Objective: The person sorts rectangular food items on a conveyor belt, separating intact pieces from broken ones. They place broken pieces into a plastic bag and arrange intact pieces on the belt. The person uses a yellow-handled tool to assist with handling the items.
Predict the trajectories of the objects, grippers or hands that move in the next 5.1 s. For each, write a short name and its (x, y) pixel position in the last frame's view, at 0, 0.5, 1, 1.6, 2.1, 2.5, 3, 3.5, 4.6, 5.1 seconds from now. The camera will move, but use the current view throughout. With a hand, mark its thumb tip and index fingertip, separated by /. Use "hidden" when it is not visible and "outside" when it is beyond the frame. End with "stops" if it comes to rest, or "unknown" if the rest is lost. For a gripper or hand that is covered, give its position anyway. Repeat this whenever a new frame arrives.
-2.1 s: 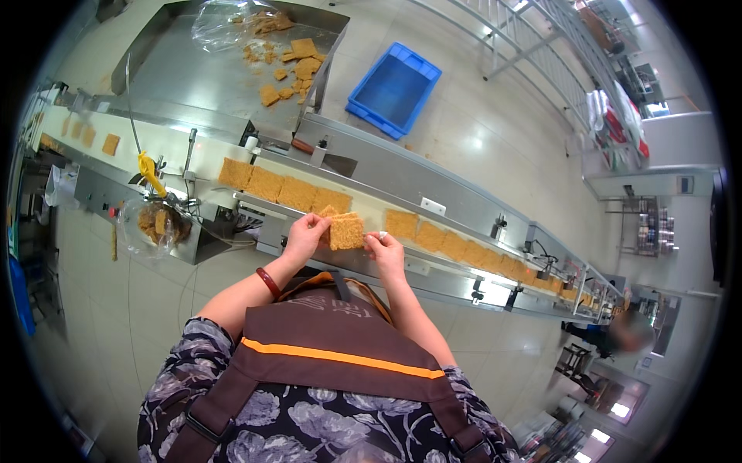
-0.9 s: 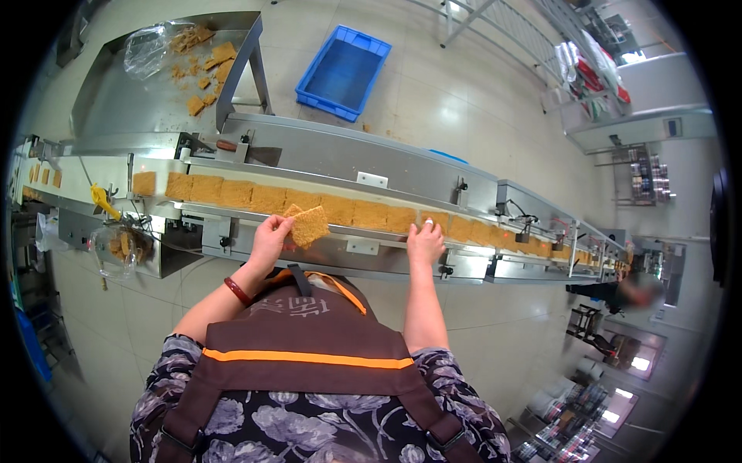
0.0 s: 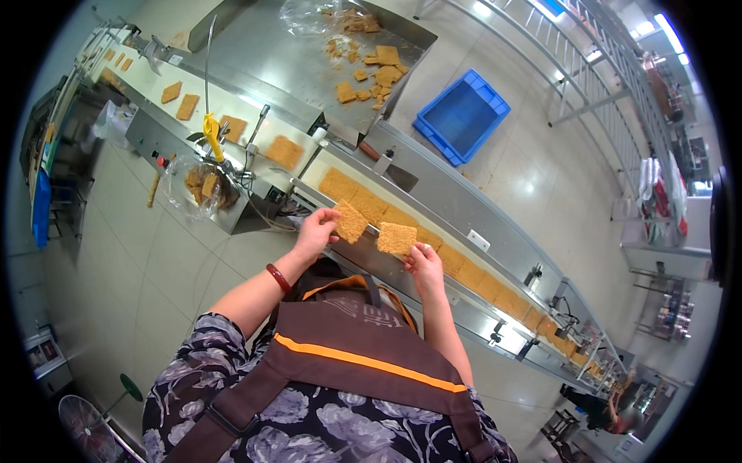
rectangular golden cracker: (397, 238) (378, 235) (361, 229) (322, 215) (339, 214) (340, 222) (338, 228) (345, 232) (344, 227) (341, 190)
rectangular golden cracker: hidden hidden hidden (405, 214) (424, 243) (443, 254) hidden hidden hidden hidden
rectangular golden cracker: hidden hidden hidden hidden hidden hidden (426, 239) (449, 253) (445, 254) hidden
left hand: (335, 222)/(340, 215) (338, 225)/(344, 224) (338, 224)/(340, 228) (307, 217)/(311, 218) (325, 213)/(327, 215) (325, 221)/(327, 222) (325, 227)/(327, 229) (333, 230)/(333, 232) (331, 226)/(331, 229) (329, 189)/(327, 192)
right hand: (413, 246)/(414, 245) (393, 244)/(393, 243) (378, 235)/(378, 235) (395, 208)/(407, 209) (432, 257)/(435, 258) (439, 268)/(444, 273) (423, 231)/(435, 230) (453, 261)/(459, 262) (437, 244)/(448, 247) (454, 252)/(466, 255)

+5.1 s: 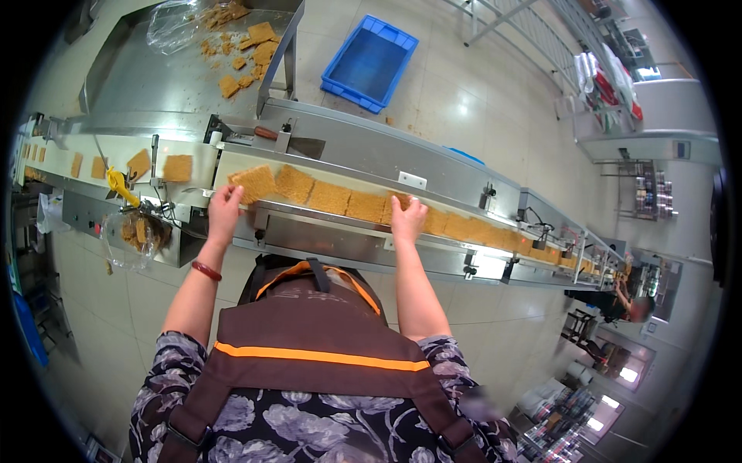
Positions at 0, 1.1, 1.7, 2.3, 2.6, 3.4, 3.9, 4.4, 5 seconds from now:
rectangular golden cracker: (254, 183) (319, 216) (270, 218) (250, 215) (245, 225) (253, 225) (279, 223) (287, 236) (292, 241)
left hand: (241, 187)/(242, 190) (308, 214)/(302, 220) (259, 219)/(257, 220) (235, 213)/(237, 216) (229, 223)/(232, 225) (237, 222)/(240, 225) (262, 219)/(266, 222) (273, 232)/(274, 234) (278, 238)/(279, 239)
right hand: (394, 199)/(408, 198) (466, 239)/(476, 232) (382, 217)/(385, 210) (346, 210)/(349, 203) (284, 185)/(288, 174) (315, 177)/(325, 173) (362, 216)/(371, 209) (407, 207)/(414, 202) (446, 204)/(448, 206)

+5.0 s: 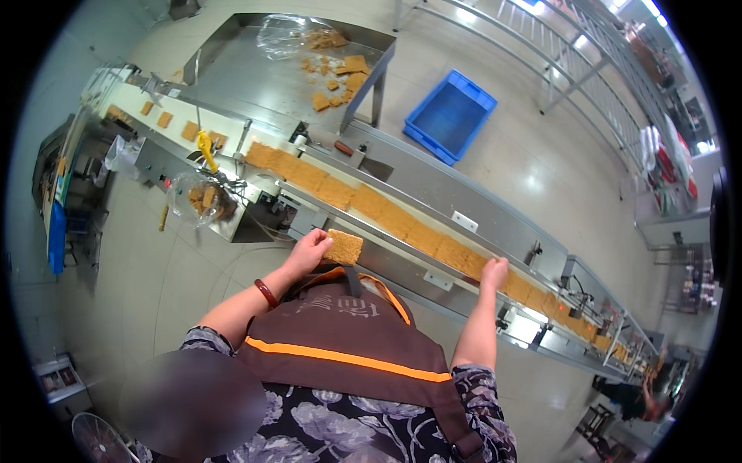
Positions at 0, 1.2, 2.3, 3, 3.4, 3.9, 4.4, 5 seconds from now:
rectangular golden cracker: (342, 247) (387, 233) (394, 241) (401, 255) (399, 248) (350, 231) (312, 220) (326, 227)
rectangular golden cracker: (356, 64) (356, 64) (295, 153) (308, 181) hidden hidden hidden hidden
rectangular golden cracker: hidden hidden hidden hidden hidden hidden (374, 208) (409, 228)
left hand: (331, 240)/(331, 242) (351, 104)/(349, 107) (284, 153)/(286, 149) (311, 193)/(311, 188) (329, 205)/(328, 203) (334, 230)/(341, 233) (299, 222)/(303, 221) (314, 229)/(316, 227)
right hand: (494, 257)/(496, 260) (389, 231)/(386, 227) (400, 241)/(396, 238) (409, 258)/(404, 256) (404, 253)/(401, 250) (360, 230)/(358, 230) (376, 204)/(393, 203) (419, 246)/(425, 242)

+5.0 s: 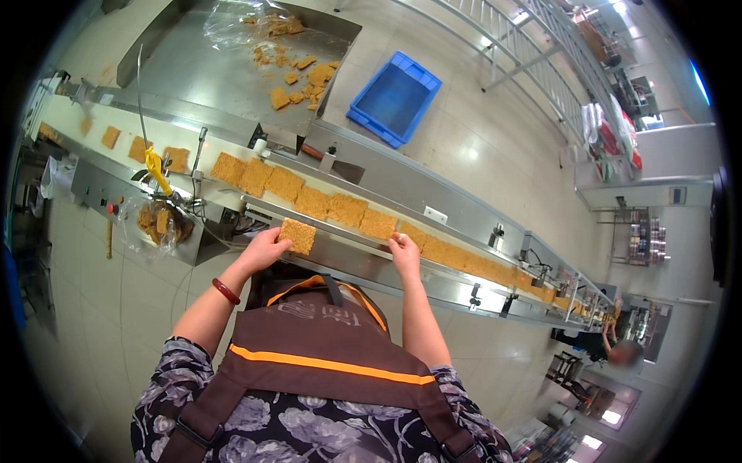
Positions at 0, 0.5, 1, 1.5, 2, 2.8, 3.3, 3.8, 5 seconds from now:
rectangular golden cracker: (297, 236) (299, 240) (284, 241) (308, 233) (291, 229) (299, 194) hidden hidden hidden
rectangular golden cracker: hidden hidden (343, 212) (379, 227) hidden hidden hidden hidden hidden
left hand: (288, 242)/(288, 238) (291, 248)/(291, 245) (276, 248)/(275, 247) (301, 239)/(300, 238) (286, 236)/(286, 236) (268, 160)/(263, 157) (270, 103)/(271, 96) (272, 96)/(271, 87) (313, 101)/(324, 76)
right hand: (391, 241)/(395, 236) (370, 223)/(377, 213) (345, 208)/(354, 198) (393, 235)/(396, 232) (418, 257)/(427, 249) (410, 253)/(418, 245) (402, 262)/(409, 256) (396, 248)/(404, 240) (389, 266)/(397, 259)

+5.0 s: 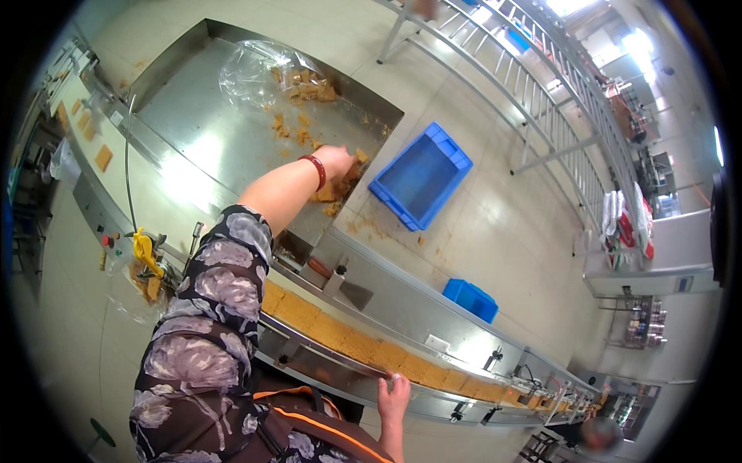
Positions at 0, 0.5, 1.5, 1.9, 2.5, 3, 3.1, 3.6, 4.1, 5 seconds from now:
handful of broken crackers: (344, 177) (337, 182) (310, 173) (112, 282) (135, 279) (143, 283) (141, 288) hidden hidden hidden
clear plastic bag of cracker pieces: (141, 284) (141, 284) (141, 284) (141, 284) (150, 286) (146, 287) (141, 289) (140, 284) (159, 299) (159, 299)
left hand: (333, 193)/(351, 160) (328, 199)/(353, 161) (328, 180)/(313, 163) (126, 269)/(105, 266) (137, 286)/(136, 269) (145, 272)/(149, 272) (145, 271)/(150, 273) (134, 262)/(143, 256) (132, 261)/(116, 243) (393, 388)/(409, 369)
right hand: (380, 381)/(389, 376) (382, 380)/(390, 375) (383, 370)/(391, 362) (381, 356)/(386, 347) (227, 360)/(224, 347) (157, 299)/(156, 287) (151, 305)/(147, 293) (153, 329)/(149, 307) (196, 350)/(197, 349) (450, 378)/(461, 377)

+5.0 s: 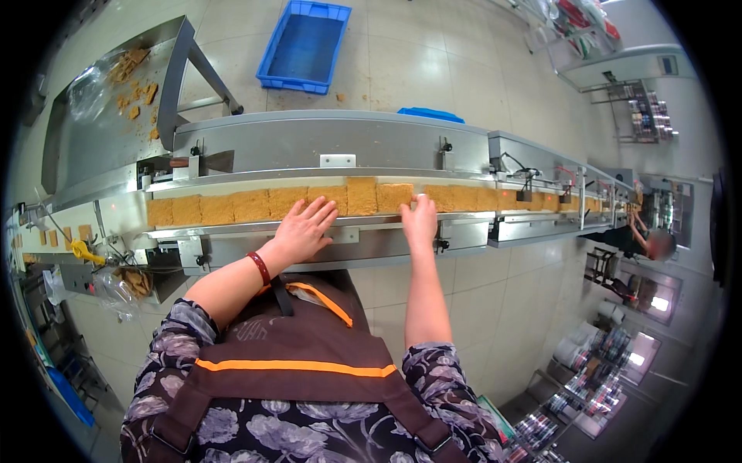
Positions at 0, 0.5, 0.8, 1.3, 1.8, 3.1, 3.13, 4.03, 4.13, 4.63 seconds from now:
small bunch of cracker fragments: hidden hidden hidden (151, 133) (170, 123) (136, 153) (130, 168) (93, 287) hidden hidden
left hand: (331, 241)/(336, 211) (348, 239)/(352, 208) (370, 238)/(372, 210) (214, 222)/(205, 206) (181, 131)/(178, 120) (147, 141)/(154, 132) (143, 162)/(150, 149) (126, 284)/(112, 277) (124, 267)/(115, 256) (168, 93)/(165, 81)
right hand: (405, 203)/(420, 196) (411, 188)/(423, 186) (432, 204)/(436, 201) (360, 177)/(362, 174) (194, 156)/(196, 148) (238, 195)/(241, 184) (235, 195)/(238, 184) (228, 208)/(229, 194) (231, 210)/(231, 195) (264, 225)/(268, 211)

